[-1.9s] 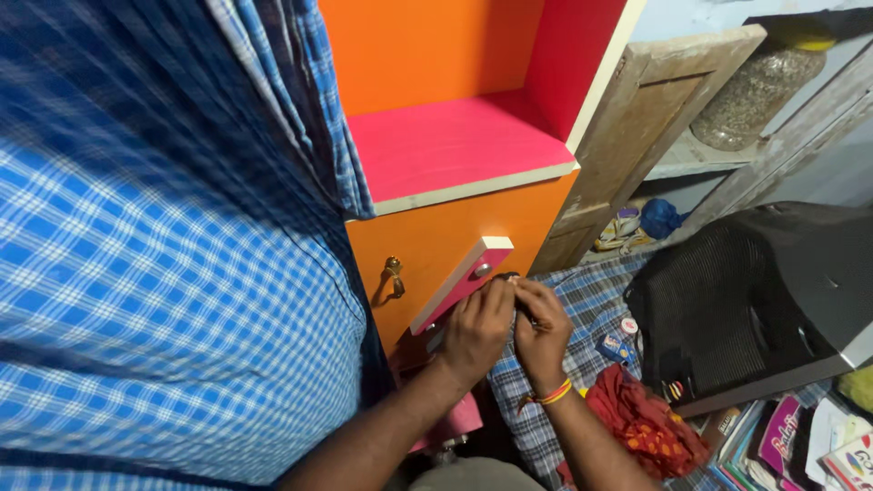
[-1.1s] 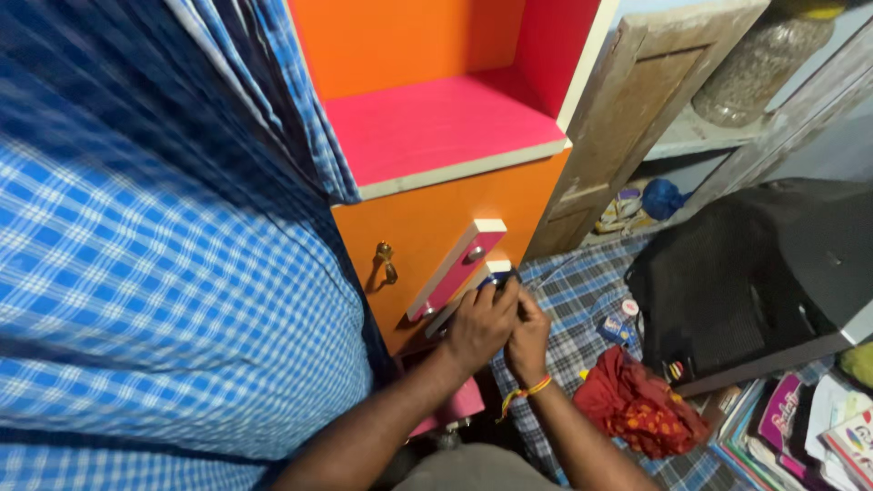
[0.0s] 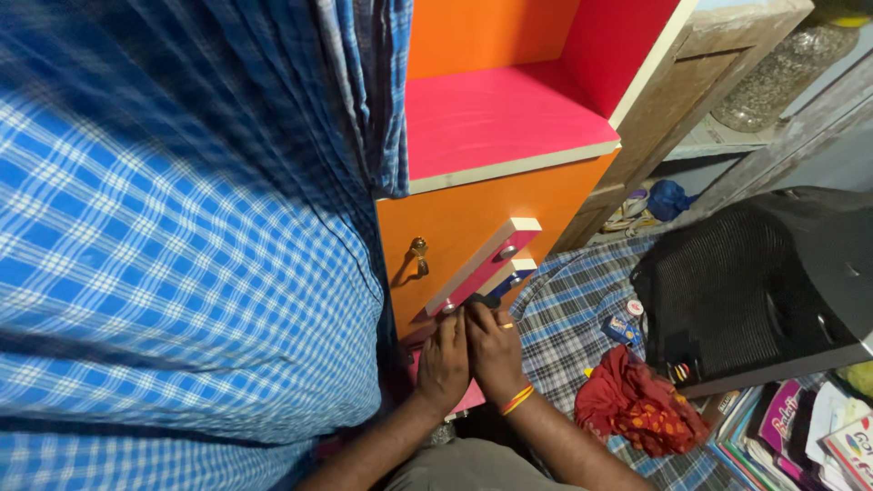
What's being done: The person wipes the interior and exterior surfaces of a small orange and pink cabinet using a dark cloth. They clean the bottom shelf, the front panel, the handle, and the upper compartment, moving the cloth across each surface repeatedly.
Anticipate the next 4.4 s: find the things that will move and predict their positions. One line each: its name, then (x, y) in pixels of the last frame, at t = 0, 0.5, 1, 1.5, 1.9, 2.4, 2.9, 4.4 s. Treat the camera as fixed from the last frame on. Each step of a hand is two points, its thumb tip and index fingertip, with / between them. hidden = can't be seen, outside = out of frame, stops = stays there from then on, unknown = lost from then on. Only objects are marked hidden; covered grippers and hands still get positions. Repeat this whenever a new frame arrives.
small dark cloth: (476, 303) (445, 327) (445, 339) (508, 330) (566, 270) (533, 289) (496, 326) (468, 274)
left hand: (460, 340)/(459, 308) (447, 364)/(437, 328) (452, 374)/(441, 340) (498, 358)/(502, 328) (510, 336)/(519, 313) (467, 305)/(469, 289) (467, 310)/(470, 285) (434, 355)/(424, 324)
right hand: (467, 333)/(461, 313) (449, 363)/(438, 338) (448, 369)/(437, 348) (505, 349)/(510, 324) (575, 288)/(577, 269) (536, 298)/(538, 285) (498, 325)/(498, 314) (473, 314)/(457, 292)

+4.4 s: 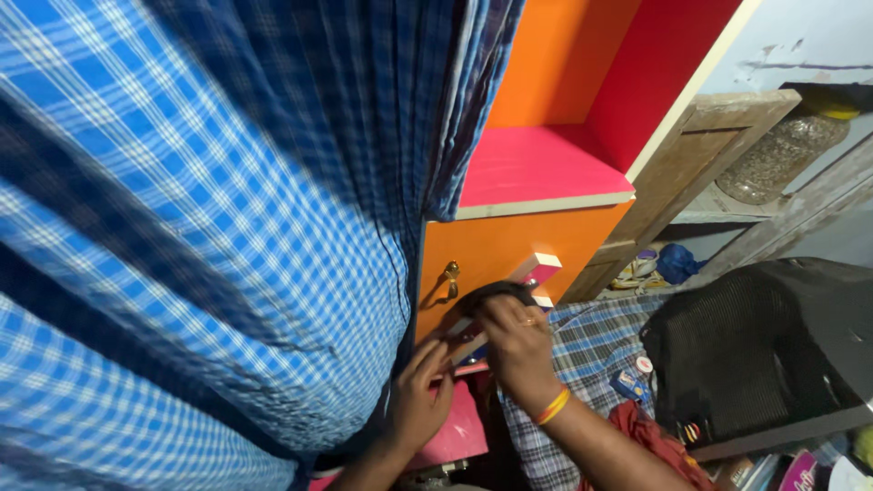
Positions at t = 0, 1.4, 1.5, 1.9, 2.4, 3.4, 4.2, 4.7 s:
small dark cloth: (491, 296) (562, 261) (569, 271) (496, 331) (424, 356) (468, 359) (657, 243) (525, 245)
left hand: (448, 373)/(442, 342) (439, 420)/(445, 397) (436, 421)/(442, 398) (434, 427)/(441, 404) (428, 432)/(431, 405) (477, 372)/(465, 326) (486, 313)/(450, 274) (462, 306)/(454, 292)
right hand: (492, 333)/(479, 311) (569, 279)/(572, 265) (563, 285)/(568, 276) (489, 341)/(488, 335) (457, 354)/(458, 354) (476, 371)/(475, 343) (649, 253)/(672, 235) (525, 286)/(532, 248)

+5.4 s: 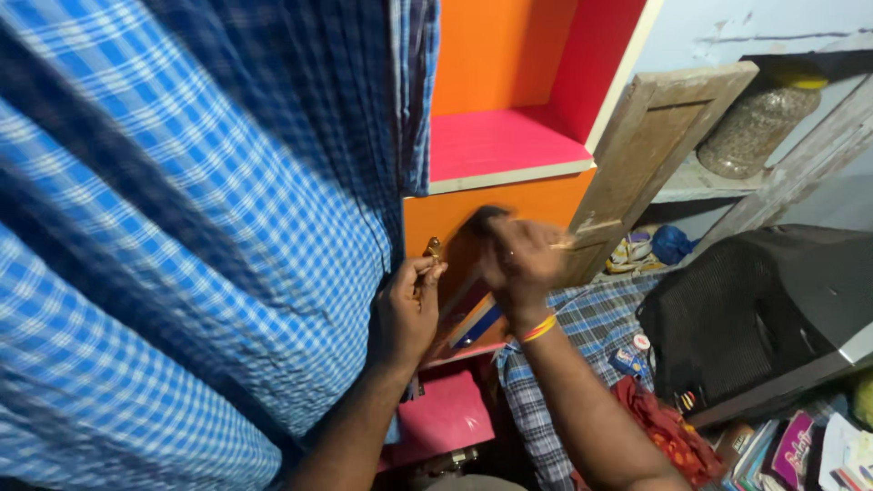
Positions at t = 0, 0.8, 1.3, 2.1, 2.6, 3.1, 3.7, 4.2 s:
small dark cloth: (484, 221) (433, 209) (539, 197) (553, 192) (607, 173) (609, 163) (568, 260) (487, 206)
left hand: (436, 270)/(431, 263) (436, 286)/(424, 265) (430, 272)/(429, 265) (438, 267)/(435, 263) (441, 266)/(437, 261) (444, 263)/(439, 260) (450, 262)/(442, 259) (450, 290)/(433, 265)
right hand: (494, 239)/(498, 222) (437, 225)/(444, 214) (537, 207)/(545, 196) (557, 209)/(562, 197) (604, 185)/(612, 169) (623, 168)/(610, 148) (573, 254)/(569, 241) (502, 231)/(499, 205)

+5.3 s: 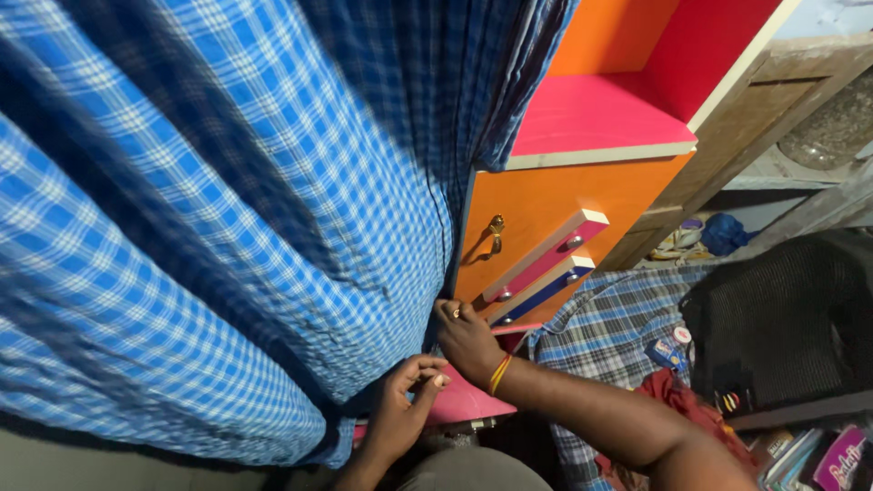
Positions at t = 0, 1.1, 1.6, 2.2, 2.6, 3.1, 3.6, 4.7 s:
small dark cloth: (443, 306) (484, 268) (469, 322) (462, 316) (482, 328) (539, 328) (609, 274) (575, 314)
left hand: (440, 380)/(444, 367) (453, 395)/(452, 386) (457, 391)/(457, 383) (457, 396)/(459, 388) (459, 393)/(460, 383) (475, 386)/(475, 377) (527, 335)/(524, 300) (536, 315)/(532, 272)
right hand: (449, 339)/(459, 327) (479, 284)/(477, 270) (476, 334)/(468, 321) (465, 334)/(463, 316) (489, 346)/(481, 333) (546, 324)/(550, 325) (619, 269)/(615, 258) (563, 316)/(568, 303)

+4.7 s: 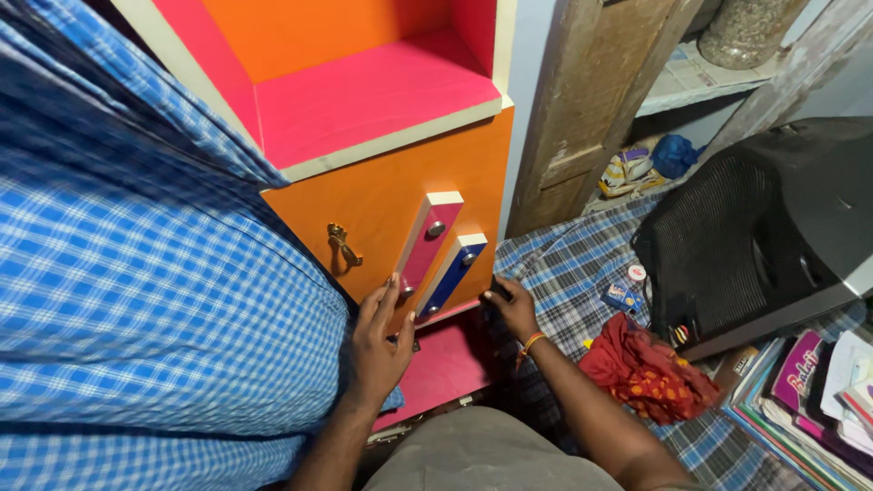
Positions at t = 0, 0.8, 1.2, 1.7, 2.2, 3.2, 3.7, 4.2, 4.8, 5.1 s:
small dark cloth: (499, 289) (473, 285) (475, 302) (474, 314) (487, 231) (469, 248) (447, 255) (411, 305) (416, 334) (475, 285)
left hand: (410, 317)/(392, 274) (408, 324)/(392, 274) (410, 328)/(394, 279) (411, 332)/(392, 279) (405, 333)/(386, 281) (400, 334)/(381, 282) stops
right hand: (486, 294)/(491, 279) (479, 294)/(476, 285) (477, 312)/(473, 305) (472, 311)/(476, 310) (490, 243)/(488, 229) (483, 255)/(471, 244) (448, 275)/(453, 257) (432, 309)/(424, 288) (421, 348)/(412, 336) (470, 296)/(468, 291)

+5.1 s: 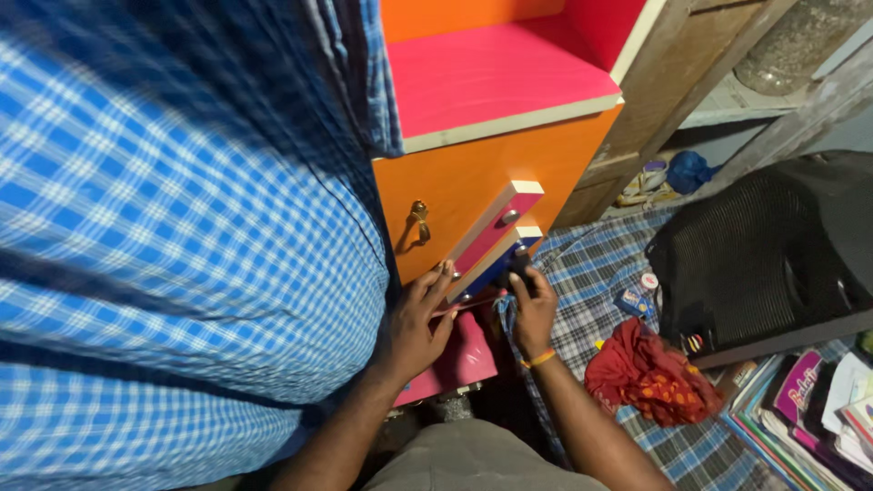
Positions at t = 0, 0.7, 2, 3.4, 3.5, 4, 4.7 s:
small dark cloth: (520, 269) (448, 299) (456, 160) (526, 161) (592, 141) (666, 92) (651, 51)
left hand: (455, 313)/(449, 261) (451, 314)/(446, 259) (411, 257)/(407, 242) (418, 244)/(414, 230) stops
right hand: (513, 279)/(512, 274) (455, 309)/(447, 305) (431, 200)/(438, 175) (537, 192)/(531, 181) (582, 176)/(582, 156) (648, 114)/(662, 87) (657, 78)/(656, 60)

